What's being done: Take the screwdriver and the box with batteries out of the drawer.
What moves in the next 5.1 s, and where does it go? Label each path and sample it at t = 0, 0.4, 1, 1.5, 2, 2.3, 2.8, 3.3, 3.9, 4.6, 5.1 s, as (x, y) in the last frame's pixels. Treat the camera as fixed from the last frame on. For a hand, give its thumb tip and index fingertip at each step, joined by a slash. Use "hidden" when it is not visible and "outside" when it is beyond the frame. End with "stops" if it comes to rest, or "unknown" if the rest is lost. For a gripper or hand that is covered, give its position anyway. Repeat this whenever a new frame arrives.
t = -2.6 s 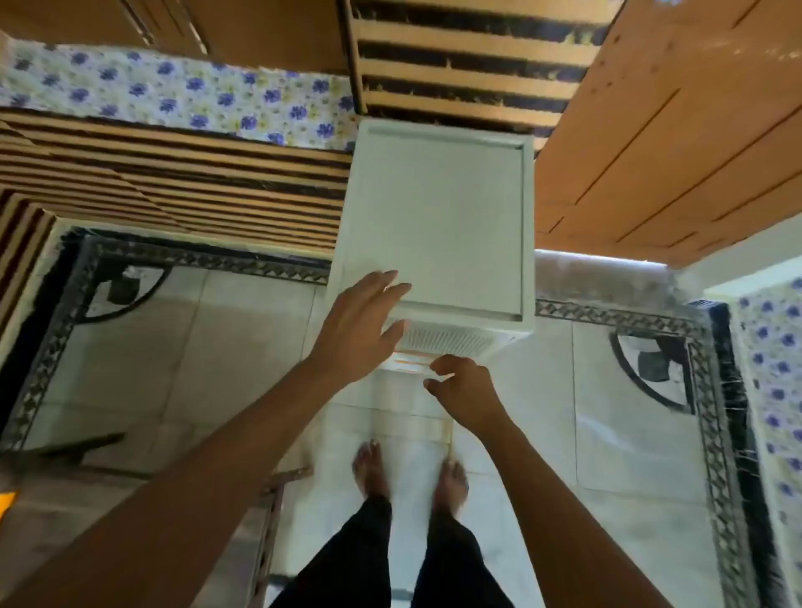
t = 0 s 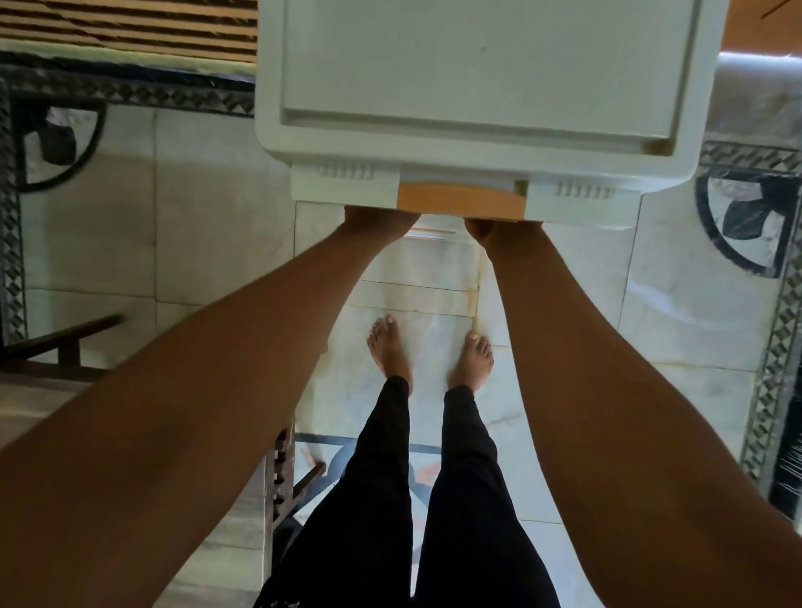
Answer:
pale ribbed drawer front with orange handle: (461, 198) (461, 198) (461, 198) (461, 198) (461, 198) (461, 198) (461, 198) (455, 188) (452, 221) (453, 276) (441, 198)
yellow screwdriver: hidden hidden hidden (430, 323) (396, 114) (419, 2) outside outside outside stops
cream-lidded box with batteries: hidden hidden (507, 242) (541, 294) (596, 299) (626, 97) outside stops

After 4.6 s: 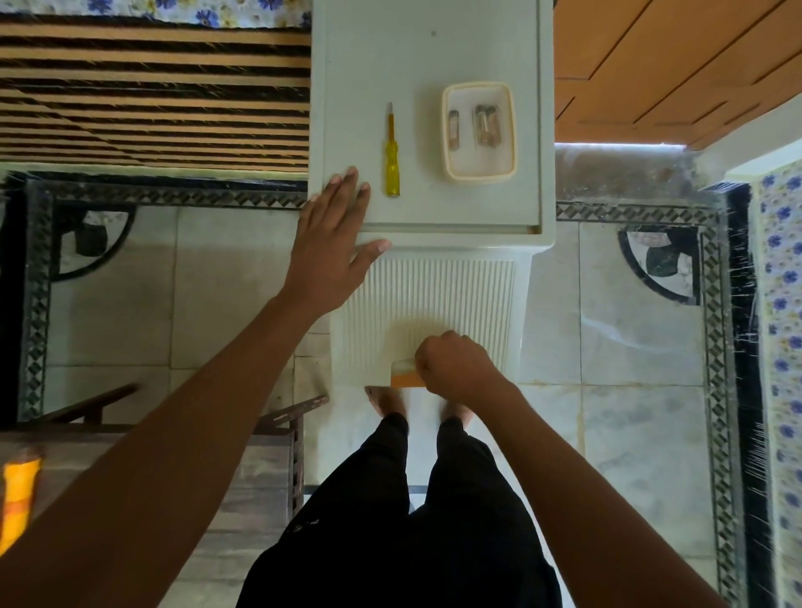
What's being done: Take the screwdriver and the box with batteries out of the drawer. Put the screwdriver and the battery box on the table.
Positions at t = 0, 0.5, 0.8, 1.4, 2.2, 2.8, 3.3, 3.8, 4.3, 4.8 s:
pale ribbed drawer front with orange handle: (429, 313) (417, 264) stops
yellow screwdriver: (391, 155) (391, 155) (391, 155) (391, 155) (391, 155) (394, 174) (367, 419) outside outside outside
cream-lidded box with batteries: (479, 132) (479, 132) (479, 132) (479, 132) (479, 132) (477, 165) (481, 346) outside outside outside
left hand: (381, 235)/(357, 183) (359, 249)/(357, 184) (355, 247)/(356, 183) (351, 245)/(355, 186) (400, 168)/(366, 158) (391, 192)/(392, 191) (379, 438)/(385, 442) outside outside outside
right hand: (431, 370)/(430, 368) (415, 300)/(417, 284) (436, 291)/(456, 292) (421, 271)/(448, 271) (508, 144)/(531, 154) (496, 181)/(519, 204) (517, 368)/(537, 361) outside/(418, 590) outside outside

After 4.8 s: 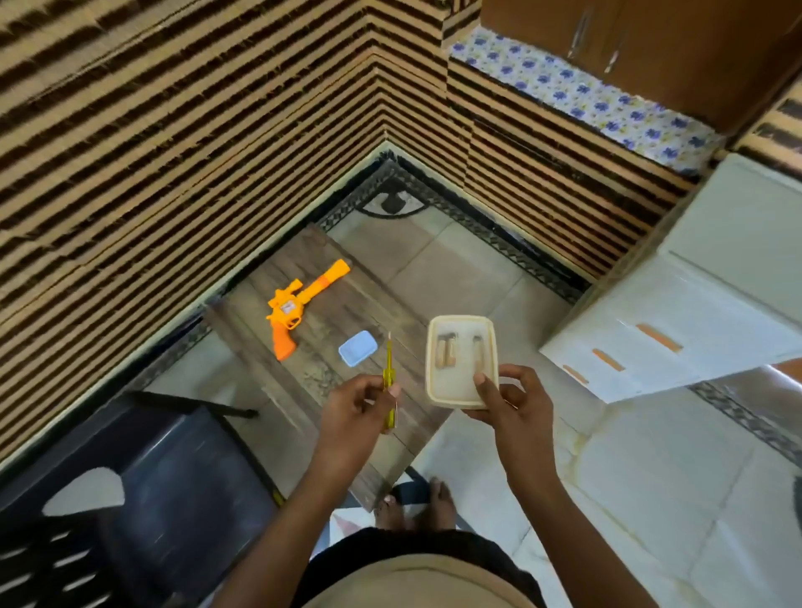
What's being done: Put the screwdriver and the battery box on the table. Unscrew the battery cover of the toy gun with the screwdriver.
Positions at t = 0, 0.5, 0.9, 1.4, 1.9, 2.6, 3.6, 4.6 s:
yellow screwdriver: (390, 379) (365, 362) (349, 325) (328, 314) (299, 313) (335, 314) (344, 325) (302, 365)
cream-lidded box with batteries: (461, 361) (429, 344) (401, 329) (346, 342) (357, 337) (367, 349) (385, 362) (382, 366)
left hand: (393, 388)/(396, 394) (368, 370)/(371, 376) (344, 331)/(346, 336) (318, 316)/(319, 322) (291, 317)/(292, 323) (330, 315)/(329, 317) (344, 328)/(341, 330) (290, 371)/(286, 369)
right hand: (481, 377)/(491, 374) (445, 360)/(457, 354) (410, 346)/(429, 346) (346, 362)/(368, 371) (356, 352)/(371, 361) (366, 363)/(375, 368) (386, 376)/(388, 378) (304, 366)/(301, 370)

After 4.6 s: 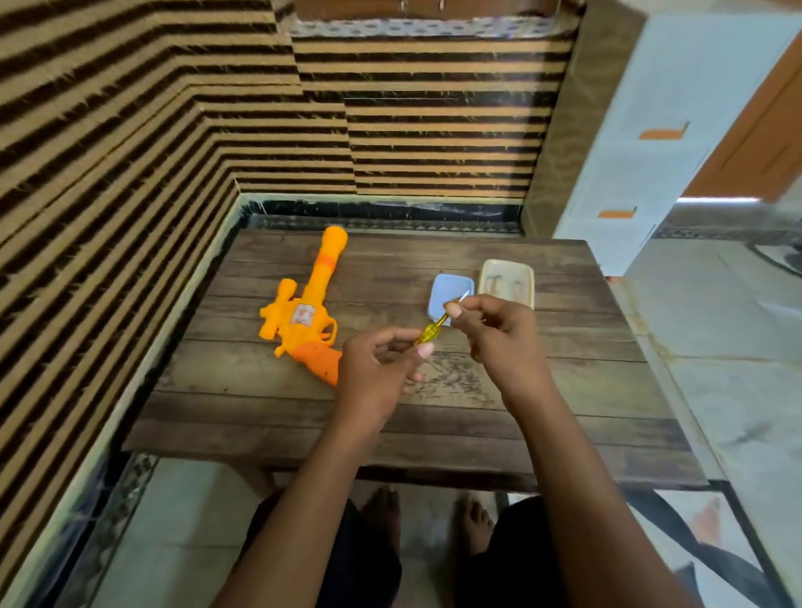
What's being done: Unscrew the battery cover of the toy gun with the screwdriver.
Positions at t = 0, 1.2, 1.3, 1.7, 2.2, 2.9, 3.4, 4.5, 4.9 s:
yellow screwdriver: (434, 328) (398, 327) (398, 327) (400, 321) (405, 314) (383, 318) (371, 320) stops
orange toy gun: (306, 311) (316, 305) (315, 301) (326, 293) (329, 293) (334, 293) stops
left hand: (427, 346)/(426, 335) (336, 318)/(265, 308) (338, 314)/(269, 304) (346, 313)/(331, 304) (354, 313)/(343, 305) (361, 315)/(353, 310) (361, 320)/(353, 311) stops
right hand: (453, 308)/(452, 321) (397, 320)/(394, 323) (397, 329)/(394, 321) (390, 320)/(399, 314) (406, 304)/(413, 288) (378, 317)/(379, 294) (371, 314)/(369, 289) (375, 310)/(367, 296) (380, 314)/(365, 277)

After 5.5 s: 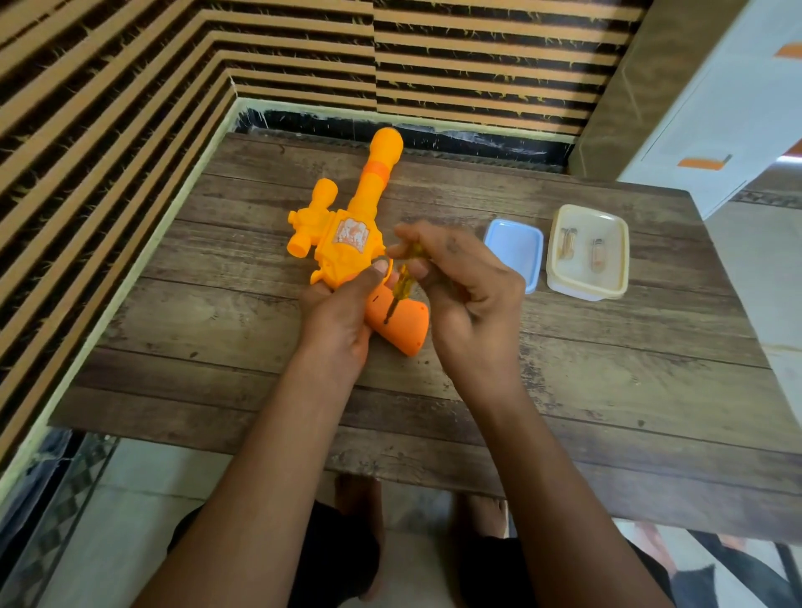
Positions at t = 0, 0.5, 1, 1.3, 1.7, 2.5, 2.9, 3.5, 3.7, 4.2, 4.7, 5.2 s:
yellow screwdriver: (403, 283) (389, 293) (403, 287) (404, 291) (401, 288) (399, 290) (400, 289) (403, 281) (396, 284) (395, 286) (401, 282) (396, 279)
right hand: (422, 264)/(404, 234) (395, 269)/(378, 248) (414, 252)/(397, 238) (409, 261)/(406, 248) (409, 261)/(395, 250) (405, 264)/(399, 239) (405, 261)/(401, 240) (423, 264)/(409, 229) (410, 264)/(395, 239) (405, 277)/(390, 241) (422, 272)/(405, 236) (420, 278)/(395, 241)

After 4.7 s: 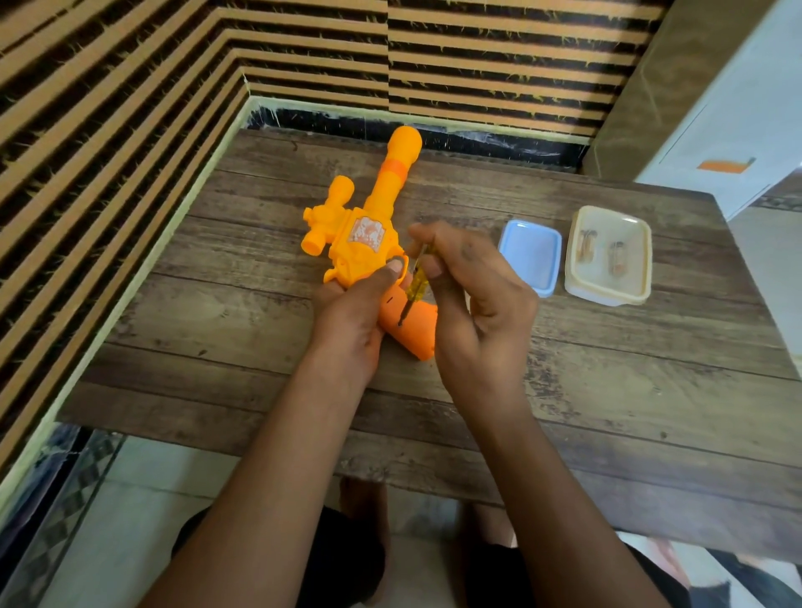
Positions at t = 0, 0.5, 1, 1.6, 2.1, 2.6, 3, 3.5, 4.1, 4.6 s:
right hand: (439, 273)/(422, 235) (436, 280)/(412, 240) (439, 269)/(429, 232) (441, 273)/(426, 231) (436, 269)/(421, 234) (429, 260)/(429, 233) (420, 262)/(432, 227) (420, 264)/(432, 221) (418, 262)/(432, 225) (435, 262)/(448, 208)

